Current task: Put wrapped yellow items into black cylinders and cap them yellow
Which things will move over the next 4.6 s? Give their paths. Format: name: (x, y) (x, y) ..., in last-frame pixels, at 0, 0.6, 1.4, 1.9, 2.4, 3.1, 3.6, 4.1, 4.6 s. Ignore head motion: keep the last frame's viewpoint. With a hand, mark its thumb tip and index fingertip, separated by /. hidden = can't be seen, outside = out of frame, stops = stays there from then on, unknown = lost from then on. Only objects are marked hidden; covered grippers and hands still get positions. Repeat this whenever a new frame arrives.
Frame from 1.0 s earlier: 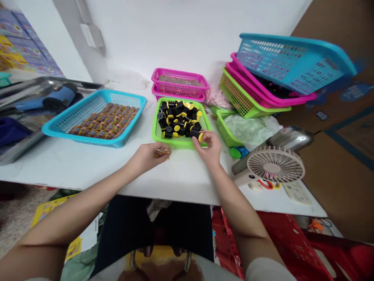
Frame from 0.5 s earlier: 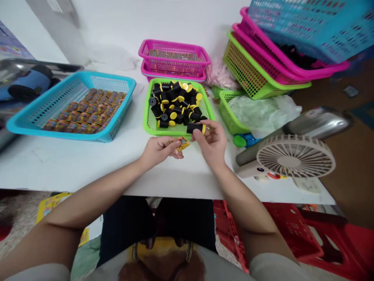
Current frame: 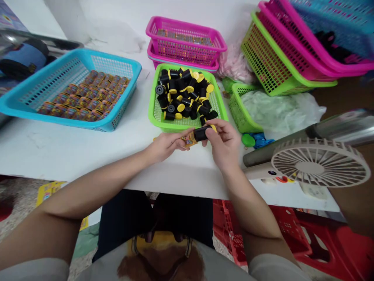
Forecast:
black cylinder with yellow cap: (203, 133) (199, 134) (190, 136) (188, 133) (182, 139) (175, 146) stops
yellow printed wrapper sleeve: (189, 139) (185, 138) (182, 140) (183, 139) (180, 144) hidden hidden hidden hidden
left hand: (188, 141)/(192, 141) (183, 136)/(190, 134) (190, 148)/(186, 113) (191, 145)/(178, 107) (193, 149)/(191, 124) (186, 155)/(188, 131) (187, 156)/(185, 127) (189, 157)/(186, 127) (189, 160)/(188, 129)
right hand: (208, 129)/(206, 125) (199, 132)/(199, 126) (193, 140)/(195, 125) (193, 138)/(192, 128) (180, 151)/(179, 135) (177, 156)/(172, 144) (176, 153)/(172, 147) (176, 154)/(174, 148) (176, 160)/(174, 149)

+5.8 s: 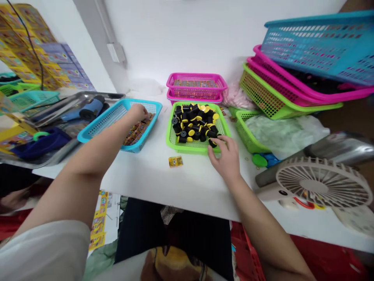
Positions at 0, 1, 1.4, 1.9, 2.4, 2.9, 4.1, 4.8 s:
black cylinder with yellow cap: (213, 142) (217, 129) (222, 140) (217, 146) (203, 157) (201, 157) (191, 160) (188, 166)
yellow printed wrapper sleeve: (175, 162) (176, 160) (178, 160) (197, 166) (196, 165) (193, 162) (190, 165) (190, 163)
left hand: (151, 117)/(148, 118) (172, 168)/(175, 170) (175, 167)/(176, 168) (207, 170)/(192, 172) (195, 164)/(191, 173) (199, 167)/(197, 167) (199, 170)/(195, 151) (198, 176)/(198, 156)
right hand: (210, 147)/(210, 140) (211, 134)/(215, 126) (212, 146)/(220, 133) (209, 153)/(218, 140) (208, 154)/(205, 148) (199, 164)/(201, 154) (190, 172)/(189, 159) (188, 177)/(186, 164)

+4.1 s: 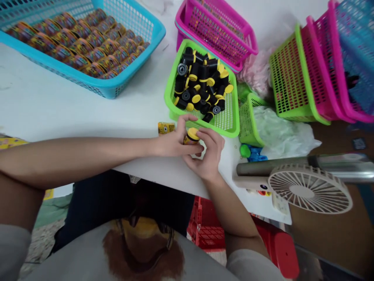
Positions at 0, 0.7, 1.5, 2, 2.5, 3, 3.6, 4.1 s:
black cylinder with yellow cap: (192, 135) (187, 142) (195, 135) (160, 30) hidden hidden hidden hidden
yellow printed wrapper sleeve: (188, 140) (189, 139) (191, 137) (155, 28) hidden hidden hidden hidden
black cylinder with yellow cap: hidden hidden hidden hidden hidden (184, 97) (217, 111) (235, 123)
yellow printed wrapper sleeve: hidden hidden hidden (167, 129) (167, 129) (166, 127) (165, 123) (206, 124)
left hand: (200, 149)/(199, 124) (199, 158)/(202, 132) (203, 148)/(197, 128) (170, 66)/(166, 50) (144, 25)/(128, 28) unknown
right hand: (185, 149)/(195, 133) (183, 155)/(190, 140) (186, 146)/(190, 134) (201, 131)/(210, 122) (204, 128)/(207, 122) (188, 103)/(186, 92) (211, 116)/(217, 101) (227, 126)/(238, 120)

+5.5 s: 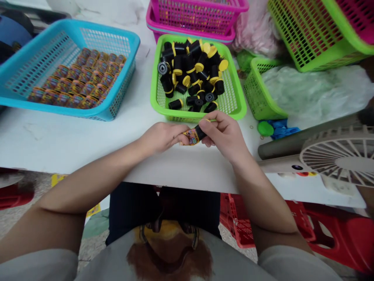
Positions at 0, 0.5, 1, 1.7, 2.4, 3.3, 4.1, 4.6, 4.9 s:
black cylinder with yellow cap: (202, 131) (199, 131) (196, 130) (186, 123) (175, 131) (179, 139) (149, 93) (66, 32) hidden
yellow printed wrapper sleeve: (191, 137) (184, 134) (187, 132) (186, 132) hidden hidden (144, 96) (65, 32) hidden
left hand: (189, 136)/(184, 141) (195, 143)/(195, 129) (191, 138)/(193, 127) (195, 129)/(188, 130) (184, 136)/(188, 129) (200, 153)/(188, 121) (159, 104)/(150, 90) (84, 47)/(80, 47) unknown
right hand: (199, 120)/(204, 126) (192, 143)/(194, 125) (185, 139)/(194, 126) (184, 140)/(178, 117) (179, 141)/(165, 130) (181, 150)/(171, 146) (199, 121)/(207, 105) (202, 119)/(207, 109) (203, 119)/(206, 110)

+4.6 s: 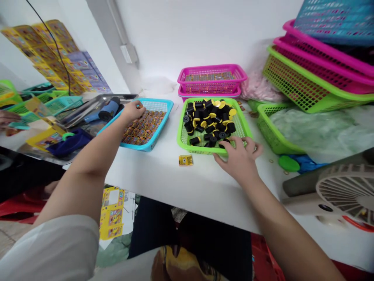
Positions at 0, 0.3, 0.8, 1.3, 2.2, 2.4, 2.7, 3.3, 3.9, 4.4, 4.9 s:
black cylinder with yellow cap: (195, 140) (195, 140) (195, 140) (196, 136) (228, 142) (225, 148) (223, 148) (213, 160) (212, 159) (209, 157) (203, 155)
yellow printed wrapper sleeve: (186, 160) (186, 160) (186, 160) (186, 158) (207, 157) (206, 155) (201, 155) (199, 159) (202, 158) (203, 159) (200, 157)
right hand: (217, 152)/(221, 144) (218, 152)/(220, 145) (212, 142)/(213, 143) (197, 140)/(190, 135) (226, 149)/(235, 142) (221, 154)/(230, 145) (225, 153)/(229, 147) (213, 163)/(216, 155) (213, 166)/(211, 153) (211, 156)/(216, 154) (202, 170)/(205, 153)

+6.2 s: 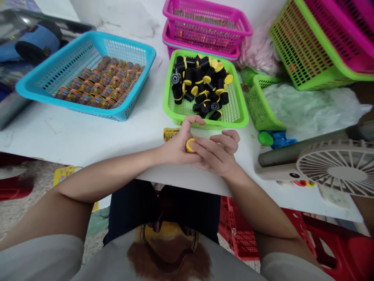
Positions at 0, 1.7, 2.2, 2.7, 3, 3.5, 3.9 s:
black cylinder with yellow cap: hidden hidden hidden (219, 105) (225, 112) (229, 116) (217, 120)
yellow printed wrapper sleeve: hidden (173, 134) (175, 135) (177, 156) (178, 183) (200, 120) (184, 153)
right hand: (188, 158)/(187, 148) (209, 120)/(206, 119) (185, 119)/(188, 117) (217, 110)/(210, 98) (217, 124)/(213, 111) (224, 125)/(233, 114) (215, 128)/(219, 117)

